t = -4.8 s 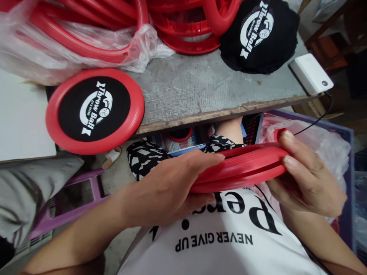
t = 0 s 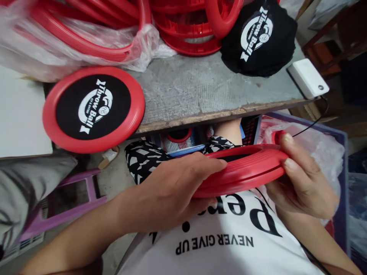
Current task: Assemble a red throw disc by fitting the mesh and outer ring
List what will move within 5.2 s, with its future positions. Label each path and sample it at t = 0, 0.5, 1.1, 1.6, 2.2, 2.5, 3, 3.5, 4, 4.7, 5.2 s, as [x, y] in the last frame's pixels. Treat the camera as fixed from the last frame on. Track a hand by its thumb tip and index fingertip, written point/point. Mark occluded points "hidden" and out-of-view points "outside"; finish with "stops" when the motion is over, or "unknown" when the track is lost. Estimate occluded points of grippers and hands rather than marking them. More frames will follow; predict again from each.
red throw disc with black mesh: [236, 170] [236, 170] [228, 175] [226, 183] [215, 159] [215, 162] [216, 158] [209, 155] [213, 155] [227, 153] [197, 166]
left hand: [211, 192]/[223, 168] [208, 188]/[221, 167] [208, 192]/[224, 171] [213, 203]/[235, 181] [195, 169]/[197, 147] [203, 171]/[204, 152] [212, 162]/[214, 143] [194, 155]/[196, 141] [208, 154]/[211, 140] [213, 154]/[208, 141] [212, 168]/[204, 153]

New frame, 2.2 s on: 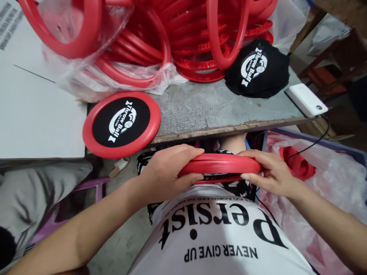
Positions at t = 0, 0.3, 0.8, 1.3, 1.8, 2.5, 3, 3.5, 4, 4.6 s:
red throw disc with black mesh: [219, 167] [218, 168] [220, 165] [214, 164] [218, 163] [231, 163] [204, 174] [202, 171] [209, 170] [226, 172]
left hand: [202, 173]/[204, 155] [209, 175]/[209, 159] [216, 168]/[218, 153] [201, 163]/[203, 151] [213, 162]/[216, 151] [217, 162]/[213, 151] [216, 175]/[210, 162] [220, 174]/[214, 159] [216, 171]/[212, 155] [235, 169]/[231, 147]
right hand: [242, 174]/[237, 161] [230, 181]/[225, 159] [232, 170]/[229, 158] [234, 167]/[230, 154] [227, 165]/[224, 154] [263, 164]/[258, 155] [215, 172]/[212, 162] [225, 171]/[221, 160] [232, 170]/[227, 160] [246, 165]/[240, 155]

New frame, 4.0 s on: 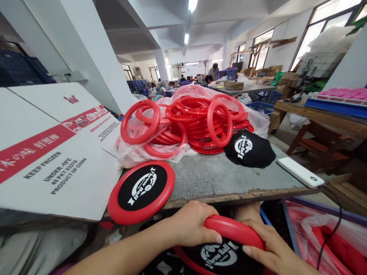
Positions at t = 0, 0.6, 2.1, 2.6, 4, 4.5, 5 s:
red throw disc with black mesh: [220, 247] [235, 250] [254, 244] [254, 242] [271, 246] [274, 242] [277, 259]
left hand: [225, 247]/[220, 227] [241, 243]/[236, 217] [244, 227]/[243, 209] [231, 230]/[230, 211] [230, 249]/[227, 230] [252, 250]/[250, 233] [262, 258]/[260, 233]
right hand: [243, 248]/[238, 236] [253, 240]/[247, 229] [283, 239]/[274, 226] [294, 253]/[286, 233] [313, 249]/[310, 232] [319, 246]/[311, 234] [295, 247]/[287, 231]

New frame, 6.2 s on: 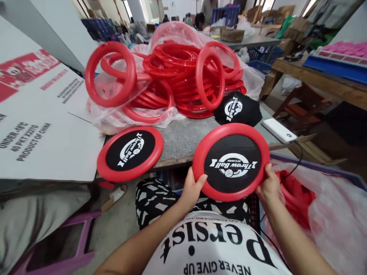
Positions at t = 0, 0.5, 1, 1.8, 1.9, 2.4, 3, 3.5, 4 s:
red throw disc with black mesh: [231, 162] [244, 162] [192, 125] [167, 151] [170, 151] [220, 174] [227, 191] [224, 174] [259, 195]
left hand: [207, 172]/[202, 162] [230, 196]/[218, 161] [183, 174]/[178, 160] [159, 199]/[161, 189] [161, 199]/[163, 190] [184, 216]/[186, 203] [179, 208]/[186, 197] [194, 202]/[198, 192] [220, 183]/[224, 185]
right hand: [267, 161]/[261, 161] [254, 164]/[247, 166] [221, 139]/[216, 142] [201, 166]/[202, 165] [204, 167]/[205, 166] [218, 195]/[217, 190] [225, 196]/[230, 204] [247, 203]/[245, 202] [294, 216]/[298, 227]

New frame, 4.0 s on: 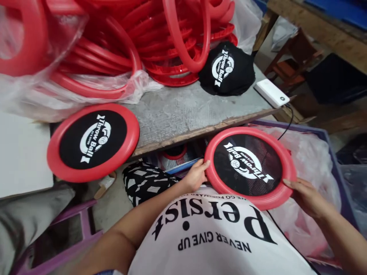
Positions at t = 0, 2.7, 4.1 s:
red plastic ring: [187, 27] [186, 7] [179, 122]
red plastic ring: hidden [297, 74] [273, 179]
left hand: [212, 162]/[215, 162] [188, 52]/[162, 37] [169, 151]/[178, 136]
right hand: [281, 181]/[281, 187] [324, 94]/[309, 92] [249, 167]/[249, 170]

